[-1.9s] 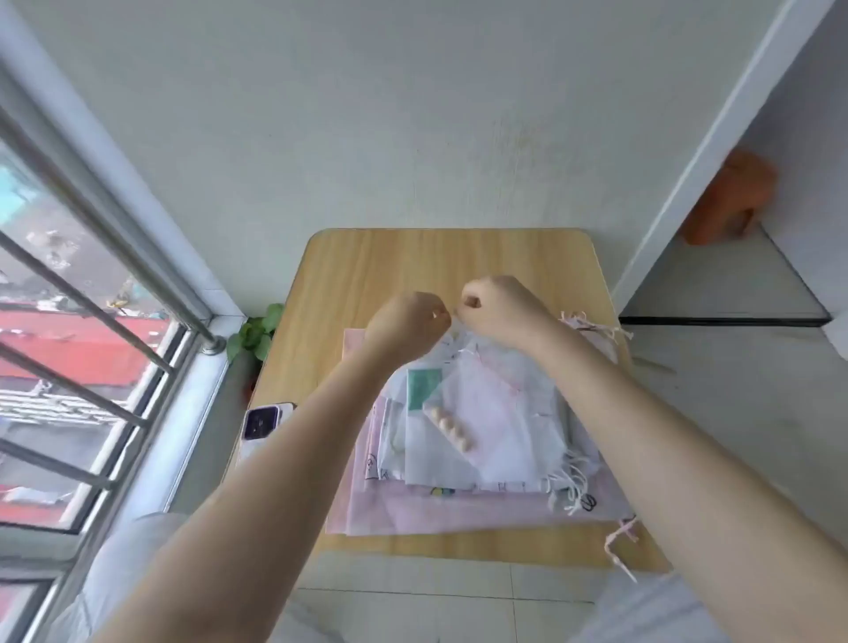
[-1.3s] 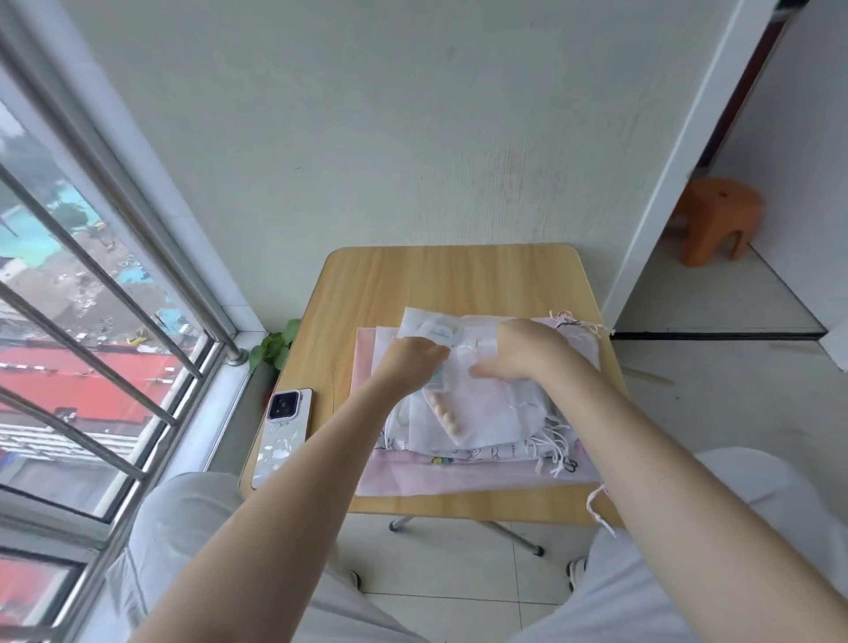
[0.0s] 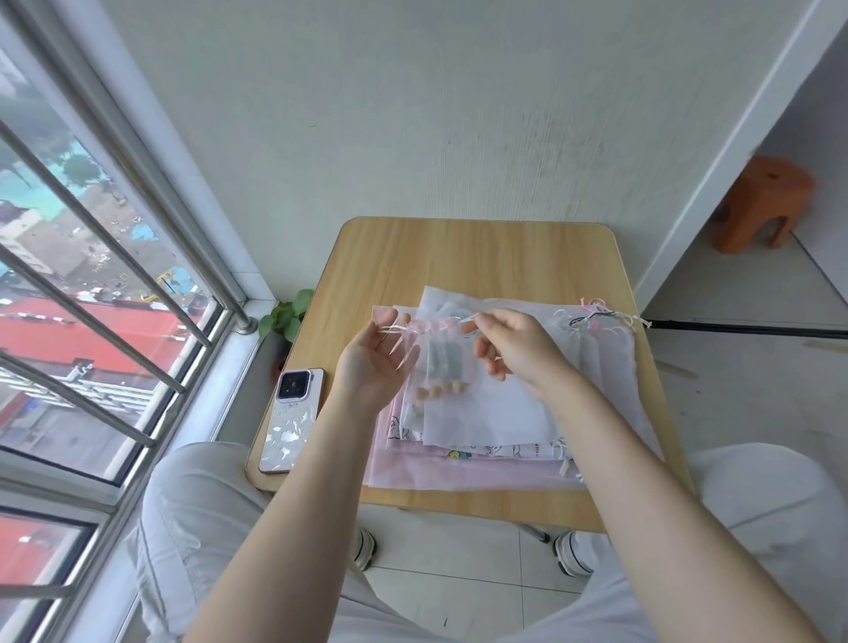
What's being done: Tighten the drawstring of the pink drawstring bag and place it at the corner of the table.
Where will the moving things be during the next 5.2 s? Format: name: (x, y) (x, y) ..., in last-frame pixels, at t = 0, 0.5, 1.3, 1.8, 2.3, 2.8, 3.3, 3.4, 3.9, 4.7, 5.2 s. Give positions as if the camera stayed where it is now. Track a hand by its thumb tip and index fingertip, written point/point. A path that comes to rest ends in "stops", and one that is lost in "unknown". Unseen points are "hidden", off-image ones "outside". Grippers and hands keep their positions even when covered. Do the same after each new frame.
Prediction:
left hand: (380, 323)/(399, 314) (362, 329)/(370, 331) (413, 277)/(443, 283) (442, 347)/(452, 356) (436, 352)/(437, 357) (451, 355)/(455, 365) (447, 341)/(455, 358) (443, 340)/(453, 359) (437, 338)/(444, 341) (432, 353)/(430, 348) (433, 339)/(429, 337)
right hand: (479, 317)/(465, 334) (523, 294)/(509, 298) (411, 344)/(413, 346) (444, 310)/(442, 335) (467, 374)/(453, 360) (446, 326)/(459, 345) (440, 334)/(444, 336) (444, 341)/(449, 337) (457, 352)/(462, 360) (446, 349)/(438, 343) (441, 351)/(437, 347)

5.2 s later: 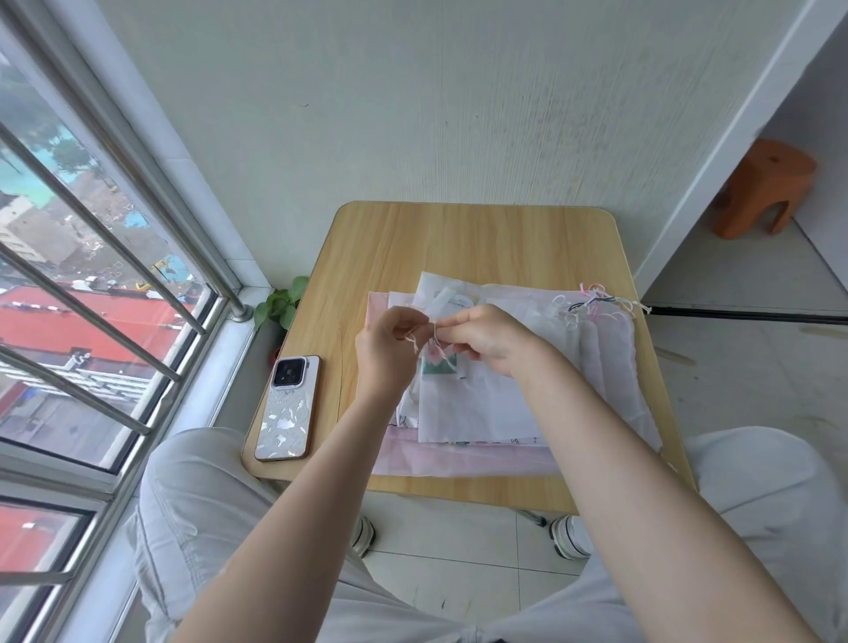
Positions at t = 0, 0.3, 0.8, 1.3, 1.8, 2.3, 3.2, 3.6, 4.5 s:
small sheer pink drawstring bag: (439, 347) (436, 346) (431, 325) (432, 331) (432, 330) (437, 339) (440, 351) (438, 348) (433, 349)
left hand: (429, 326)/(426, 324) (432, 331)/(433, 325) (416, 341)/(420, 343) (405, 351)/(409, 355) (423, 352)/(429, 369) (434, 334)/(445, 337) (432, 336)/(445, 348) (431, 337)/(444, 353) (437, 350)/(440, 362)
right hand: (438, 337)/(434, 334) (444, 333)/(442, 337) (468, 293)/(485, 303) (446, 352)/(453, 339) (453, 344)/(450, 351) (445, 344)/(449, 354) (446, 334)/(434, 331) (447, 335)/(440, 337) (448, 348)/(442, 351)

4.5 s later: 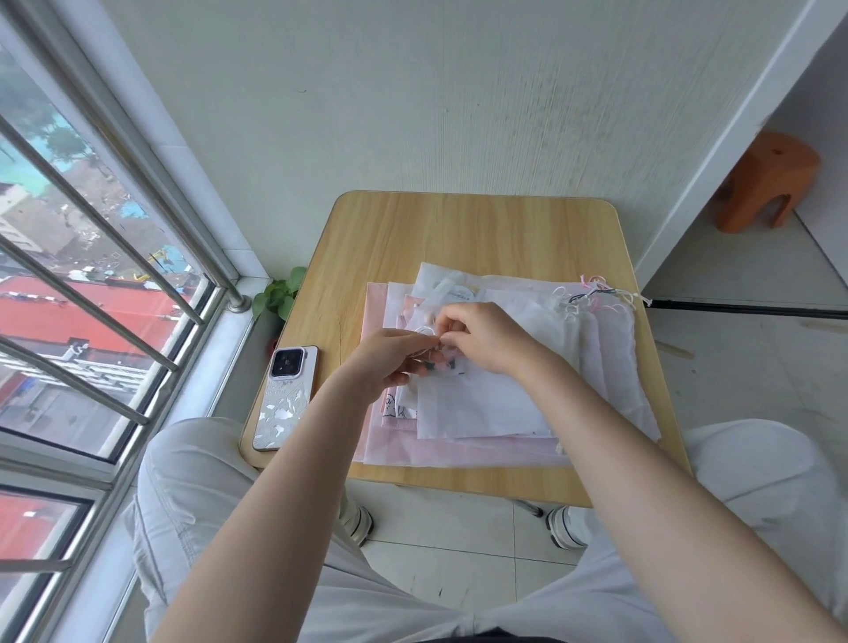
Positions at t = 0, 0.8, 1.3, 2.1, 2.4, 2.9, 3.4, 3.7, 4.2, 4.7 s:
small sheer pink drawstring bag: (432, 339) (433, 341) (431, 336) (433, 330) (434, 328) (434, 327) (435, 327) (436, 327) (436, 315) (449, 292)
left hand: (436, 341)/(439, 353) (429, 335)/(431, 337) (428, 329)/(433, 329) (436, 322)/(438, 331) (433, 321)/(436, 332) (422, 324)/(423, 324) (425, 329)/(427, 322) (427, 327)/(428, 325) (399, 324)/(396, 328) (439, 273)/(428, 284)
right hand: (447, 339)/(441, 341) (439, 344)/(446, 331) (441, 330)/(447, 323) (438, 319)/(436, 317) (441, 314)/(443, 314) (443, 317)/(439, 324) (438, 324)/(438, 331) (440, 326)/(438, 332) (465, 312)/(463, 303) (461, 251)/(459, 240)

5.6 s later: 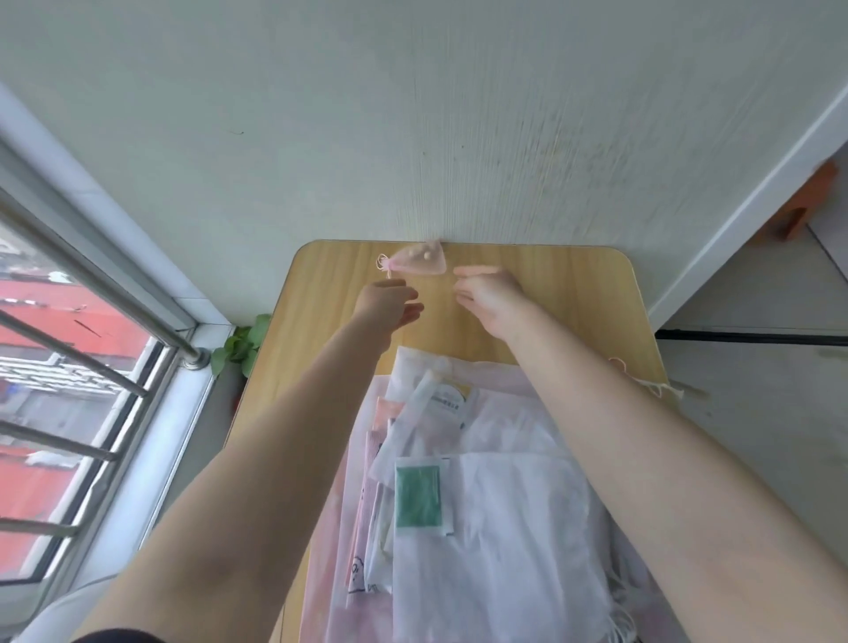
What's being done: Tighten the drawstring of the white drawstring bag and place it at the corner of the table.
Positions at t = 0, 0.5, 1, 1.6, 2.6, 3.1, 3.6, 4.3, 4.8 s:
white drawstring bag with green packet: (488, 544) (488, 544) (467, 503) (428, 552) (413, 533) (424, 545) (429, 551) (428, 576) (440, 562)
left hand: (412, 297)/(408, 289) (526, 468)/(525, 450) (432, 442)/(428, 443) (369, 436)/(388, 450) (287, 446)/(304, 459) (361, 452)/(364, 491) (406, 479)/(370, 507) (401, 462)/(412, 464) (403, 452)/(419, 464)
right hand: (459, 293)/(456, 278) (503, 364)/(496, 375) (504, 392)/(498, 390) (387, 468)/(394, 468) (478, 411)/(509, 443) (451, 432)/(457, 451) (421, 460)/(442, 431) (412, 411)/(415, 435) (420, 435)/(438, 460)

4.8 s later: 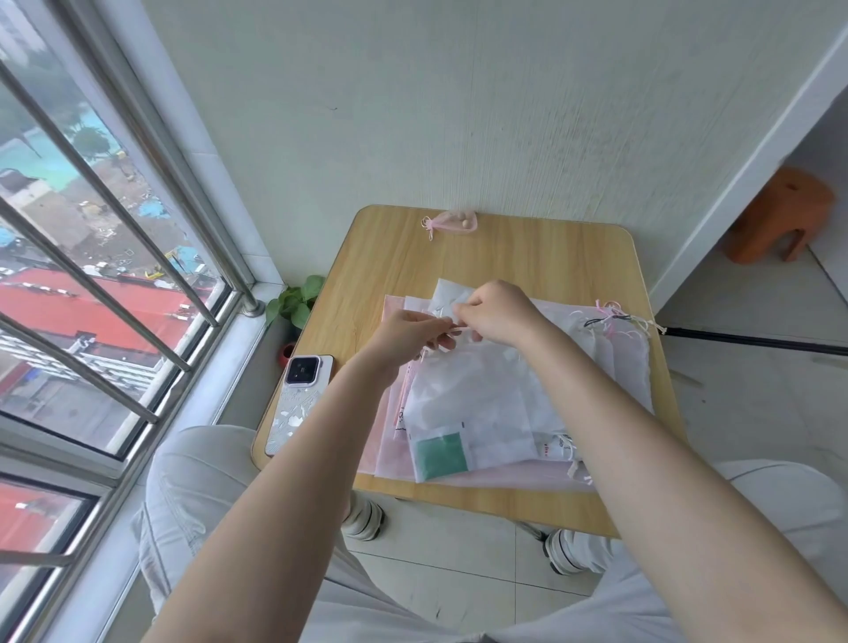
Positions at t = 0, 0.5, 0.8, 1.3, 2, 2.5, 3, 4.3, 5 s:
left hand: (448, 318)/(458, 333) (449, 322)/(454, 327) (447, 325)/(453, 330) (448, 329)/(454, 330) (447, 329)/(440, 326) (438, 329)/(436, 323) (439, 337)/(438, 329) (409, 332)/(418, 336) (420, 334)/(426, 340)
right hand: (461, 308)/(471, 331) (455, 336)/(464, 336) (453, 321)/(469, 327) (454, 338)/(458, 326) (448, 334)/(446, 322) (448, 327)/(450, 316) (446, 341)/(449, 324) (482, 325)/(470, 336) (512, 267)/(508, 285)

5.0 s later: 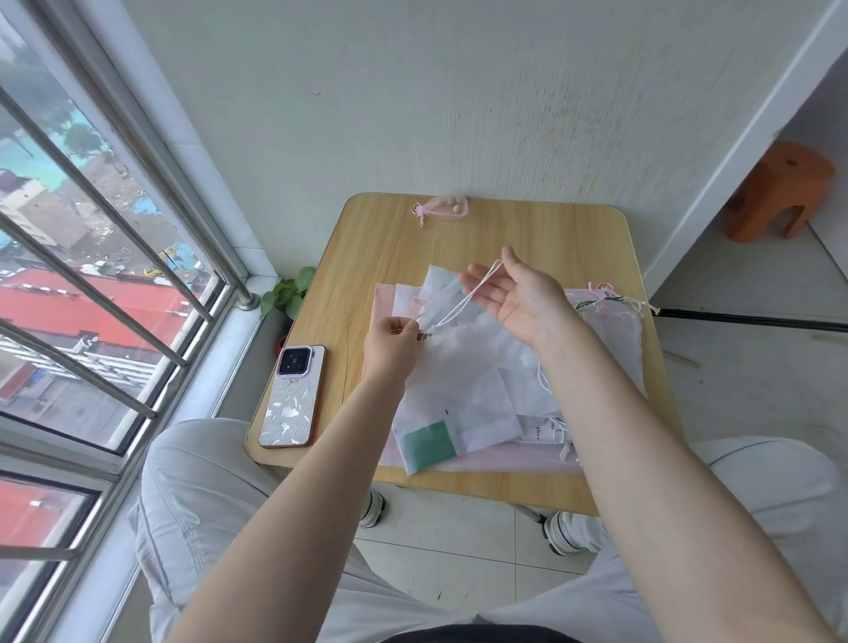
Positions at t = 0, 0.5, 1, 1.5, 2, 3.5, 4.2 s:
white drawstring bag with green packet: (453, 395) (446, 391) (456, 394) (453, 395) (447, 405) stops
left hand: (410, 321)/(417, 327) (394, 314)/(399, 318) (412, 315)/(418, 293) (419, 318)/(408, 337) (447, 321)/(443, 330) (450, 326)/(436, 332) (453, 329)/(441, 325)
right hand: (499, 250)/(496, 269) (446, 321)/(470, 326) (437, 342)/(463, 346) (435, 344)/(463, 345) (472, 341)/(483, 354) (452, 337)/(456, 329) (461, 325)/(451, 332)

